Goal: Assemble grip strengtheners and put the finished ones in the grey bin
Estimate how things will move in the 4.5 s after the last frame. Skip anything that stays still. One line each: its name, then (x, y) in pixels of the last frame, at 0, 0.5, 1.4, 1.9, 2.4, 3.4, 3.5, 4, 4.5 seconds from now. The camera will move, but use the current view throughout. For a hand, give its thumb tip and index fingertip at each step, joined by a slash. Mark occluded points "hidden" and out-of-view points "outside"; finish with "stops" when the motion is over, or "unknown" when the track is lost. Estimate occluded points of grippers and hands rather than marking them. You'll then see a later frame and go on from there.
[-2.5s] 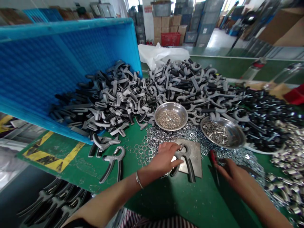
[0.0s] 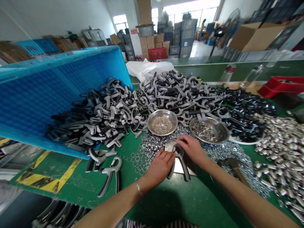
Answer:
grey and black grip strengthener: (179, 157) (178, 159) (179, 159) (180, 159) (180, 159) (178, 162) (178, 162) (178, 162) (180, 164)
wooden-handled claw hammer: (241, 178) (241, 178) (241, 178) (241, 178) (243, 180) (196, 167) (198, 164) (204, 164) (208, 164)
left hand: (173, 162)/(178, 155) (171, 164)/(177, 155) (172, 164)/(178, 155) (173, 165)/(179, 155) (171, 160)/(178, 155) (158, 122)/(159, 124) (157, 122)/(159, 124) (178, 147)/(179, 146) (179, 147)/(178, 149)
right hand: (177, 139)/(176, 141) (179, 156)/(176, 156) (190, 165)/(178, 156) (189, 167)/(177, 157) (248, 200)/(252, 196) (201, 174)/(202, 177) (202, 170)/(202, 177) (203, 169)/(204, 175) (207, 167)/(205, 175)

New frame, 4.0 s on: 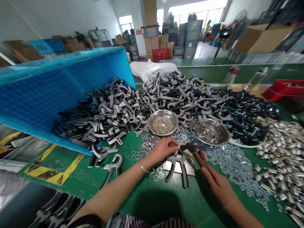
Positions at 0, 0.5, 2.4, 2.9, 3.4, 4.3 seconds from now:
grey and black grip strengthener: (178, 163) (179, 164) (110, 167) (113, 165) stops
wooden-handled claw hammer: (202, 165) (206, 165) (227, 203) stops
grey and black handle piece: hidden hidden hidden hidden (158, 148) (177, 145)
left hand: (178, 148)/(179, 146) (179, 148)/(177, 150) (105, 164)/(107, 160) unknown

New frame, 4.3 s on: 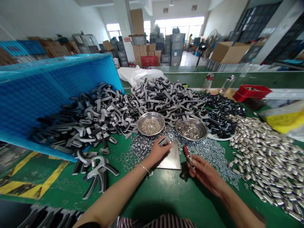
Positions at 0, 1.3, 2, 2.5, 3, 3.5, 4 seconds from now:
grey and black handle piece: (163, 142) (157, 177) (156, 174) (162, 172) (166, 192) (138, 155) (154, 161)
shiny metal sleeve: (191, 163) (174, 179) (181, 172) (178, 171) (168, 177) (158, 151) (161, 165)
left hand: (172, 145)/(170, 145) (171, 176)/(172, 176) (160, 180)/(162, 167) (166, 175)/(165, 168) (168, 185)/(170, 182) (143, 151)/(145, 155) (158, 158)/(161, 159)
right hand: (193, 161)/(189, 160) (177, 176)/(175, 180) (179, 173)/(180, 172) (176, 171)/(178, 168) (166, 167)/(166, 170) (160, 148)/(158, 149) (164, 166)/(164, 166)

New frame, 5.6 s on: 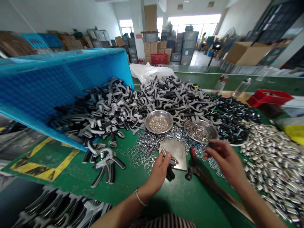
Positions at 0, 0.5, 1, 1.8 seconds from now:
black plastic adjuster knob: (210, 146) (187, 171) (181, 174) (179, 172)
left hand: (170, 153)/(173, 158) (171, 157)/(173, 162) (177, 165)/(175, 166) (175, 161)/(174, 164)
right hand: (211, 146)/(212, 140) (186, 175)/(183, 169) (184, 171)/(179, 180) (181, 166)/(177, 182)

